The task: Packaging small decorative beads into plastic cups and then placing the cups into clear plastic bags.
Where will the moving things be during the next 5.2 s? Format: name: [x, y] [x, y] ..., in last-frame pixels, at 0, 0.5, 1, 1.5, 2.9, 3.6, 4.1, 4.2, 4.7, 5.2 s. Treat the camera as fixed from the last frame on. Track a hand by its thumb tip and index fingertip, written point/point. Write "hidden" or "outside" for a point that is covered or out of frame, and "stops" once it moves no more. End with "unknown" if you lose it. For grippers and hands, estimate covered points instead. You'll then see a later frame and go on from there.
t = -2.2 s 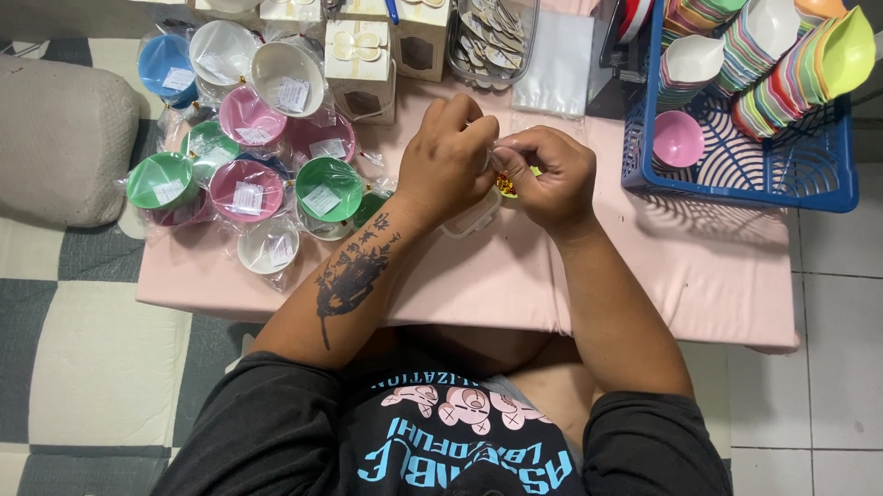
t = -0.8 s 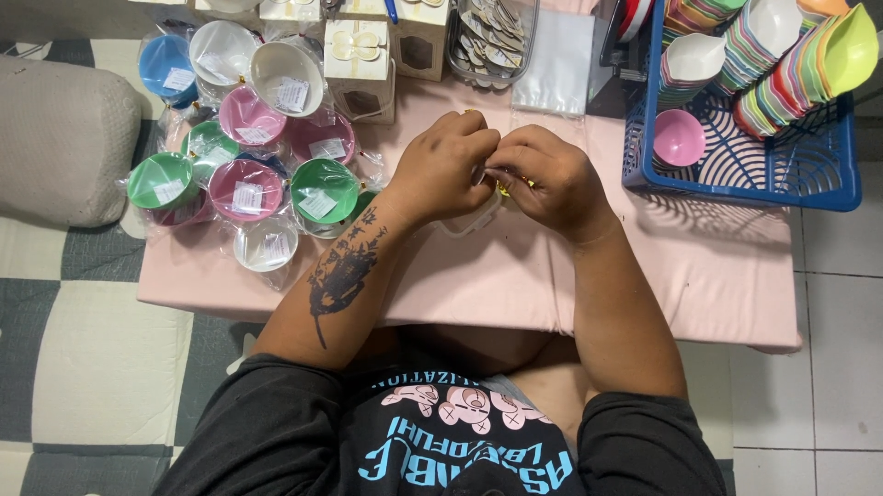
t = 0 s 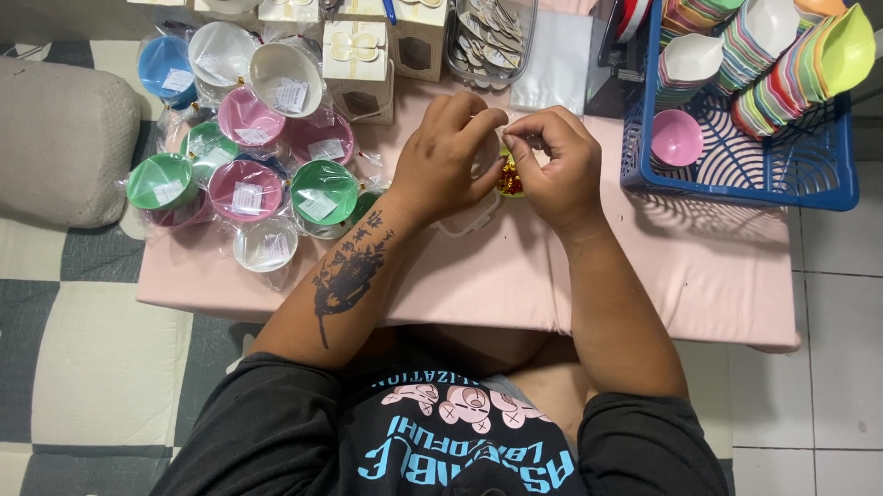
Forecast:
white cup in clear plastic bag: [487, 152] [490, 147] [489, 144] [487, 135] [486, 157] [491, 149] [494, 137] [494, 137] [491, 134] [494, 141]
left hand: [495, 161]/[502, 122] [494, 162]/[504, 123] [511, 168]/[497, 109] [497, 131]/[493, 117] [492, 128]/[508, 127] [509, 156]/[511, 120] [502, 142]/[515, 130] [504, 144]/[515, 130] [507, 152]/[502, 90] [516, 162]/[501, 111]
right hand: [509, 130]/[510, 129] [515, 132]/[517, 129] [518, 130]/[520, 112] [516, 130]/[513, 134] [521, 128]/[527, 124] stops

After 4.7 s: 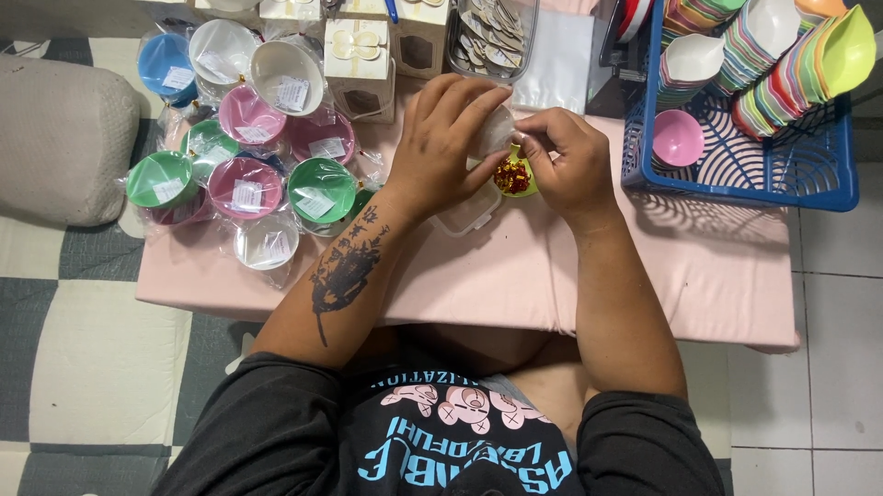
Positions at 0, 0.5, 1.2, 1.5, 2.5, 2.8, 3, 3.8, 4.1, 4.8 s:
white cup in clear plastic bag: [493, 134] [495, 141] [484, 182] [472, 191] [475, 185] [478, 182] [478, 182] [475, 161] stops
left hand: [509, 151]/[504, 90] [517, 162]/[503, 110] [508, 147]/[512, 129] [507, 144]/[504, 148] [515, 165]/[512, 159] [505, 160]/[508, 160] [503, 160]/[505, 160] [492, 130]/[487, 136] stops
right hand: [522, 134]/[519, 126] [521, 128]/[524, 124] [506, 146]/[505, 146] [500, 150]/[501, 156] [506, 140]/[504, 137] [513, 135]/[512, 131] [512, 135]/[509, 131] [539, 116]/[537, 112] [498, 172]/[497, 158] [511, 152]/[509, 146]

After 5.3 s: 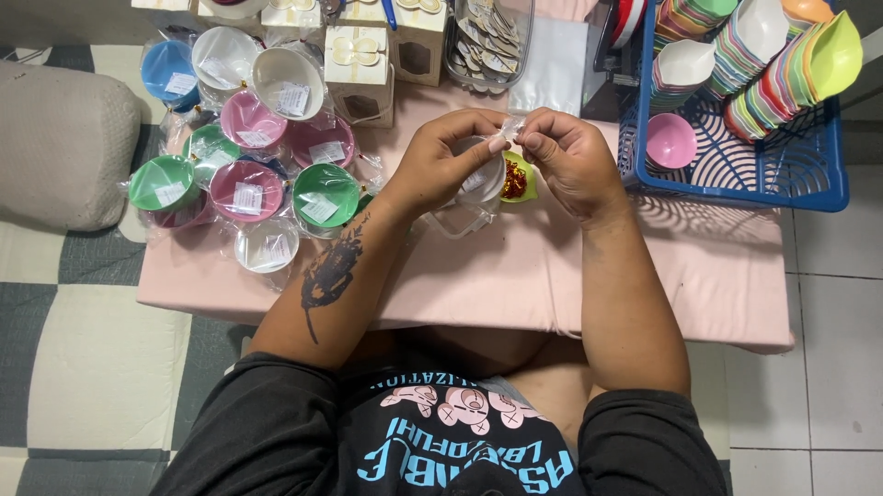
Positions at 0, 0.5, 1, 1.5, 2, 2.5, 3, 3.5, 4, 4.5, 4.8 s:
white cup in clear plastic bag: [480, 174] [481, 173] [481, 171] [489, 170] [492, 172] [489, 170] [484, 181] [485, 182] [489, 168] [493, 165] [495, 164]
left hand: [501, 142]/[500, 147] [501, 140]/[499, 146] [500, 138]/[500, 142] [499, 135]/[514, 135] [494, 132]/[510, 135] [497, 131]/[502, 142] [492, 135]/[493, 150] [495, 136]/[491, 152] [498, 145]/[491, 115] [496, 138]/[510, 126] [497, 134]/[514, 124]
right hand: [523, 135]/[524, 140] [513, 132]/[515, 137] [513, 134]/[516, 135] [507, 138]/[514, 141] [506, 135]/[514, 141] [502, 141]/[516, 106] [502, 144]/[509, 130] [497, 144]/[500, 130] [510, 140]/[514, 132] [517, 133]/[520, 127] [516, 133]/[519, 126]

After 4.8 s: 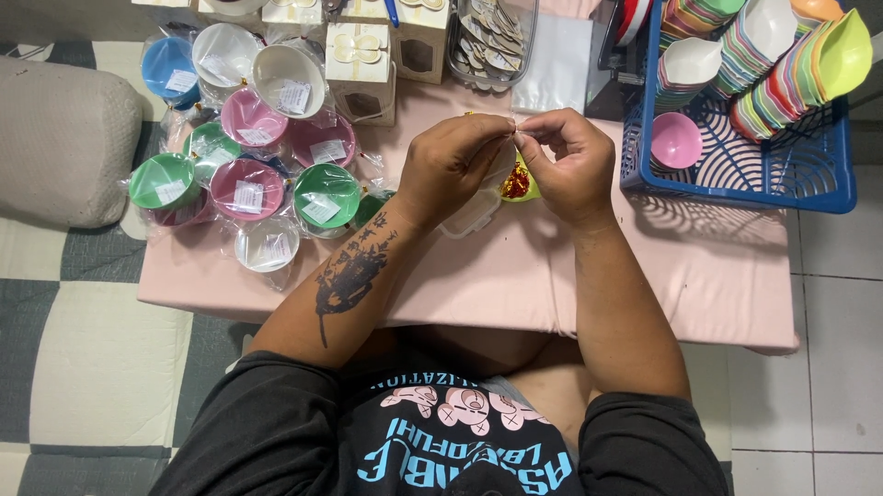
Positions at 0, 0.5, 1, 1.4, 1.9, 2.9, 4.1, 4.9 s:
white cup in clear plastic bag: [498, 164] [494, 167] [491, 171] [487, 176] [484, 176] [483, 177] [482, 161] [483, 158]
left hand: [500, 134]/[518, 124] [503, 138]/[514, 130] [501, 143]/[510, 133] [507, 143]/[509, 137] [503, 137]/[503, 134] stops
right hand: [519, 133]/[522, 126] [516, 133]/[522, 130] [512, 138]/[514, 130] [509, 143]/[517, 127] [505, 146]/[512, 125] [514, 139]/[514, 128] [514, 135]/[515, 127] [520, 128]/[519, 125]

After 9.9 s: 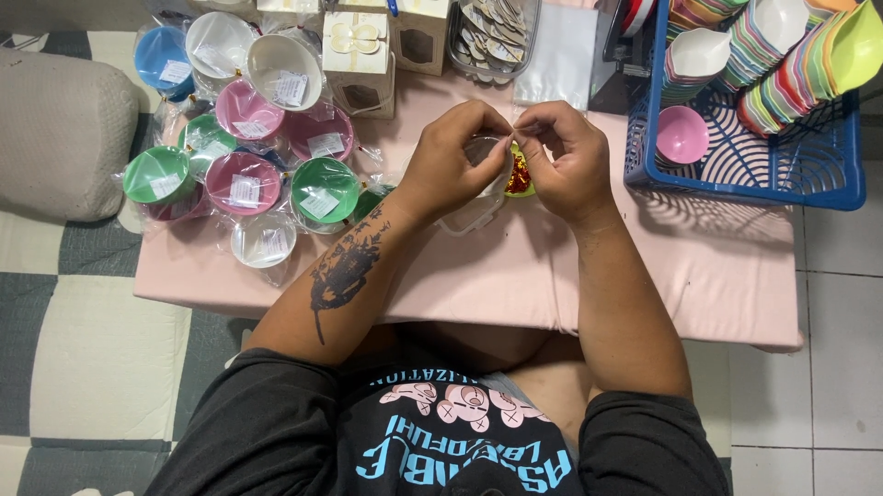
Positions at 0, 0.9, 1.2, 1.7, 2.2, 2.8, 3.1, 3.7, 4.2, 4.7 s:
white cup in clear plastic bag: [487, 165] [473, 178] [474, 179] [477, 181] [472, 187] [473, 186] [468, 187] [464, 185] stops
left hand: [508, 142]/[508, 133] [509, 145]/[504, 145] [509, 149]/[504, 146] [507, 155]/[504, 150] [507, 154]/[504, 150] [509, 157]/[503, 153] [507, 153]/[502, 152] [503, 169]/[503, 161] [496, 158]/[494, 157] [492, 151]/[496, 151]
right hand: [517, 128]/[517, 124] [511, 147]/[512, 135] [512, 143]/[513, 137] [510, 143]/[511, 140] [509, 149]/[509, 143] [505, 152]/[507, 144] [503, 151]/[506, 145] [501, 152]/[507, 146] [499, 158]/[505, 150] [500, 149]/[500, 147]

